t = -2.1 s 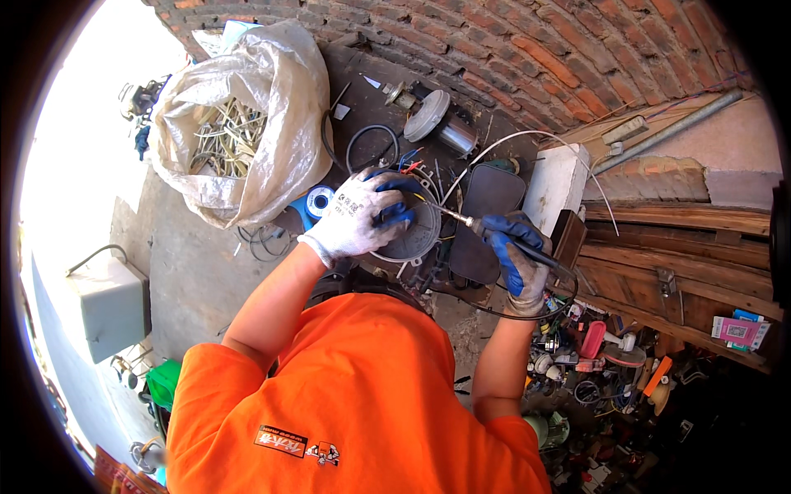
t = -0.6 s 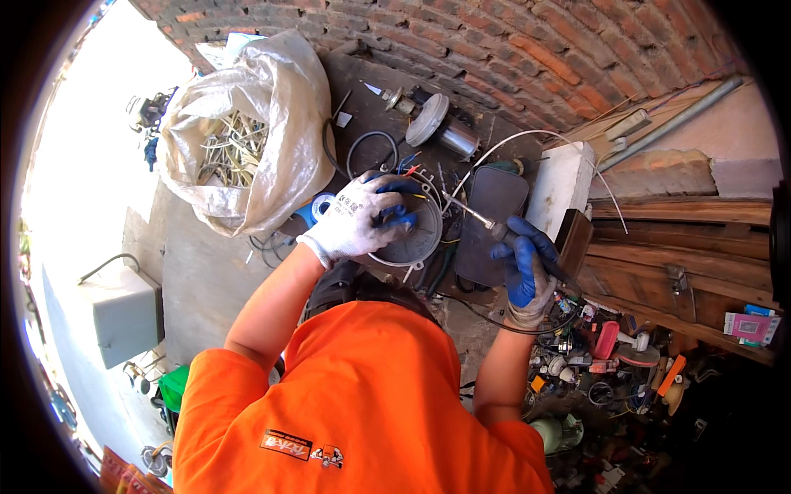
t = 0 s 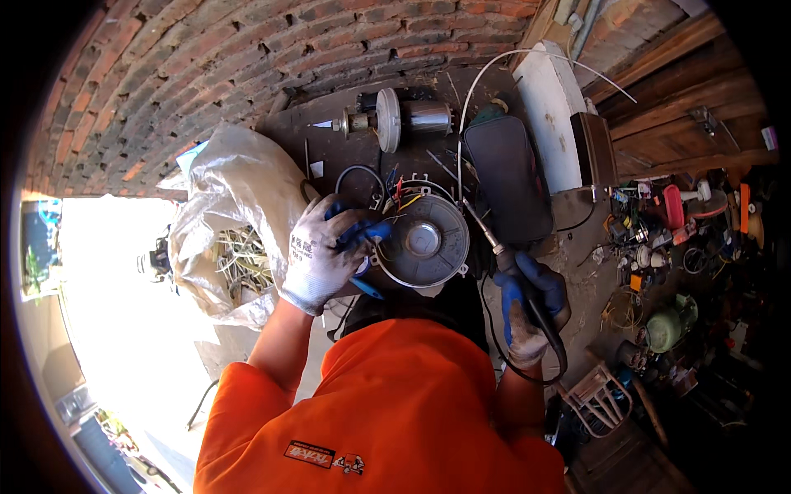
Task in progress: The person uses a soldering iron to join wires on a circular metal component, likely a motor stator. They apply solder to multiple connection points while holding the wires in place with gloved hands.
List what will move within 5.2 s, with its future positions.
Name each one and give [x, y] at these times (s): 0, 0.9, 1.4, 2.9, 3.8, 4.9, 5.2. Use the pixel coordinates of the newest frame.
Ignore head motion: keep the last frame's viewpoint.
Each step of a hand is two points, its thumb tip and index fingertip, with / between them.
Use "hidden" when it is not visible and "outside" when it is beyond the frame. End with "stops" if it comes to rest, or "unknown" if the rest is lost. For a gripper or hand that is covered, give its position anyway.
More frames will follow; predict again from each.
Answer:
soldering iron with black handle: [506, 259] [444, 264] [437, 262] [431, 259] stops
thin solder wire: [395, 217] [400, 194] [405, 192] hidden hidden hidden hidden
left hand: [365, 241]/[365, 216] [366, 208]/[372, 180] [376, 204]/[380, 183] [383, 201]/[388, 181] [387, 200]/[388, 180] [389, 201]/[390, 179] [384, 204]/[394, 181]
right hand: [508, 289]/[528, 265] [449, 293]/[463, 278] [428, 293]/[466, 283] [417, 284]/[449, 270] [415, 281]/[444, 272] [414, 280]/[446, 269] [415, 278]/[446, 266]

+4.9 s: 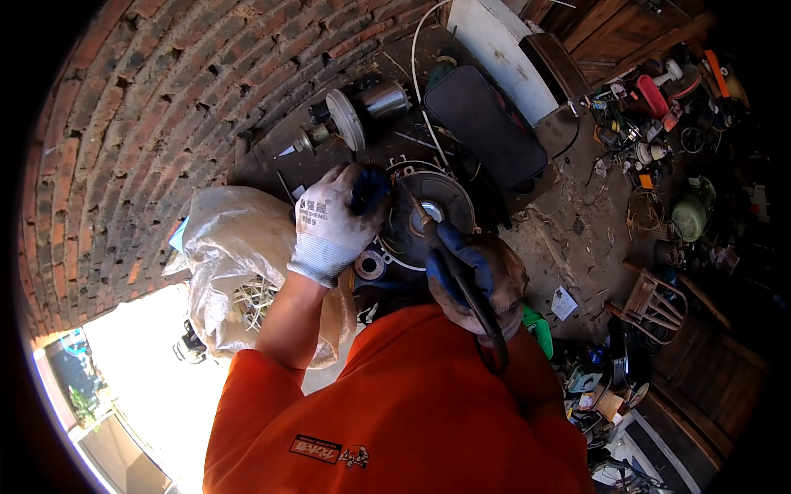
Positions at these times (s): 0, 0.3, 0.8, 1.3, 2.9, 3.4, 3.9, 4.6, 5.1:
left hand: [376, 196]/[369, 175] [373, 202]/[374, 175] [344, 204]/[353, 187] [364, 197]/[360, 179] [356, 191]/[351, 185] [362, 193]/[352, 188] [358, 192]/[350, 185] [359, 194]/[354, 183] [361, 196]/[357, 180]

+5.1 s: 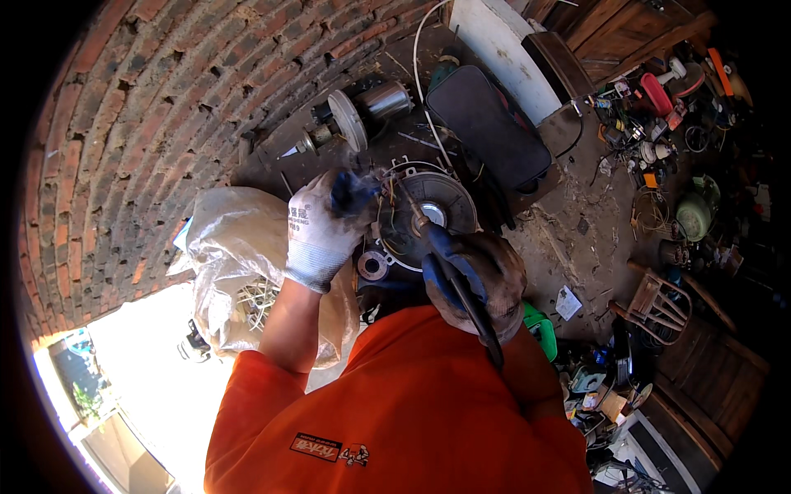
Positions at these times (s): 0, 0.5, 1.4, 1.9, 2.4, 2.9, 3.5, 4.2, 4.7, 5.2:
soldering iron with black handle: [430, 236] [429, 236] [481, 233] [516, 231] [505, 210] stops
yellow lead wire: [392, 189] [392, 189] [395, 190] [424, 200] [426, 194] stops
left hand: [363, 198]/[359, 181] [365, 196]/[361, 182] [394, 238]/[388, 201] [417, 236]/[402, 213] [413, 239]/[400, 206] [424, 223]/[400, 203] [421, 222]/[402, 202] stops
right hand: [429, 271]/[450, 245] [430, 270]/[448, 248] [483, 263]/[512, 241] [527, 257]/[542, 223] [520, 225]/[521, 202] [530, 216]/[521, 187] [524, 227]/[522, 196] stops

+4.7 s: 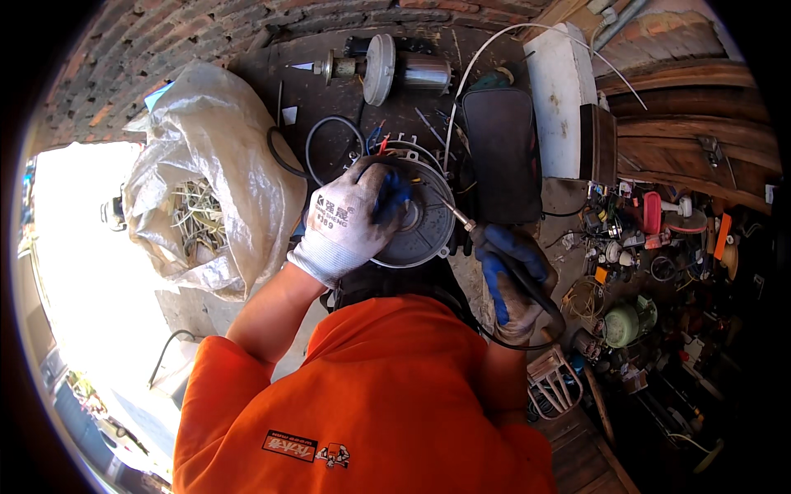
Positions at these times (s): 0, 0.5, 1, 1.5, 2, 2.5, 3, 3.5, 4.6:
right hand: [485, 266]/[498, 238] [488, 270]/[502, 242] [486, 270]/[501, 245] [494, 268]/[505, 242] [505, 260]/[497, 231] [514, 249]/[498, 226] [512, 251]/[501, 224] [509, 253]/[502, 225] [505, 257]/[504, 231]

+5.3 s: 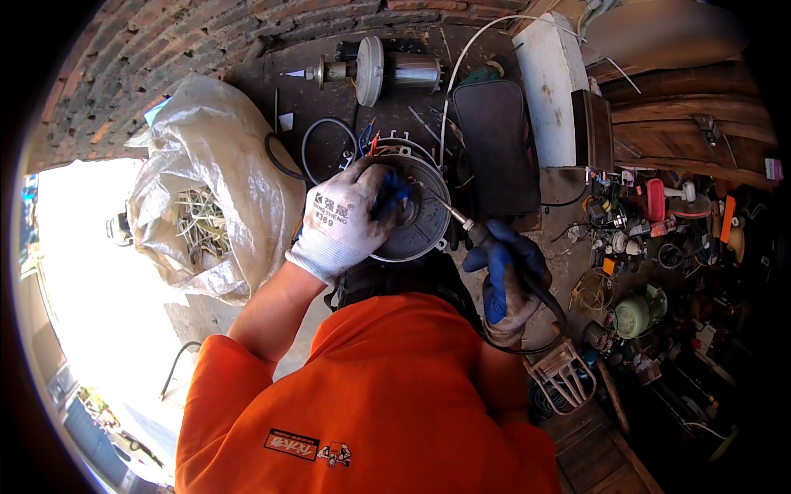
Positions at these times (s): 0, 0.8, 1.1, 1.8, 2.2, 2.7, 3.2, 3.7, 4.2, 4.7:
soldering iron with black handle: [478, 235] [477, 236] [488, 240] [484, 221] [485, 213] [488, 207] stops
yellow lead wire: [410, 180] [409, 180] [401, 192] [399, 191] [392, 185] [390, 182] [390, 182] [390, 182] [398, 184] [399, 185]
left hand: [391, 206]/[387, 171] [386, 209]/[387, 172] [380, 216]/[381, 180] [376, 218]/[380, 186] [374, 219]/[376, 185] [367, 228]/[369, 195] [382, 223]/[381, 194] [378, 223]/[378, 195] [388, 219]/[387, 189] [386, 217]/[391, 187]
right hand: [500, 255]/[501, 225] [493, 261]/[496, 229] [505, 262]/[506, 233] [507, 238]/[499, 215] [515, 235]/[504, 207] [521, 230]/[505, 203] [513, 227]/[503, 202] [520, 227]/[501, 196] stops

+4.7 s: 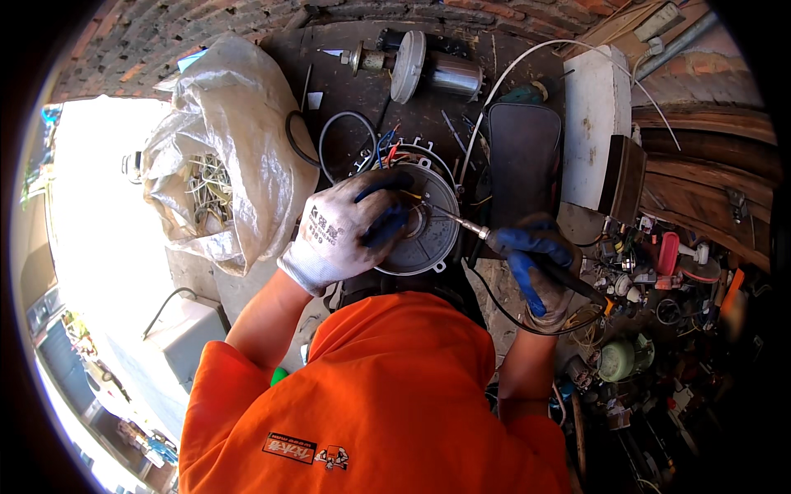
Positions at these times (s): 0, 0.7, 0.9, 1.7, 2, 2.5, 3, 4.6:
soldering iron with black handle: [497, 238] [497, 238] [495, 237] [495, 242] [494, 243] [504, 244] [493, 245] [508, 261]
right hand: [527, 271]/[514, 236] [517, 274]/[514, 237] [509, 271]/[511, 238] [516, 276]/[514, 234] [538, 258]/[516, 239] [504, 286]/[512, 255] [499, 290]/[507, 257] [529, 285]/[525, 255]

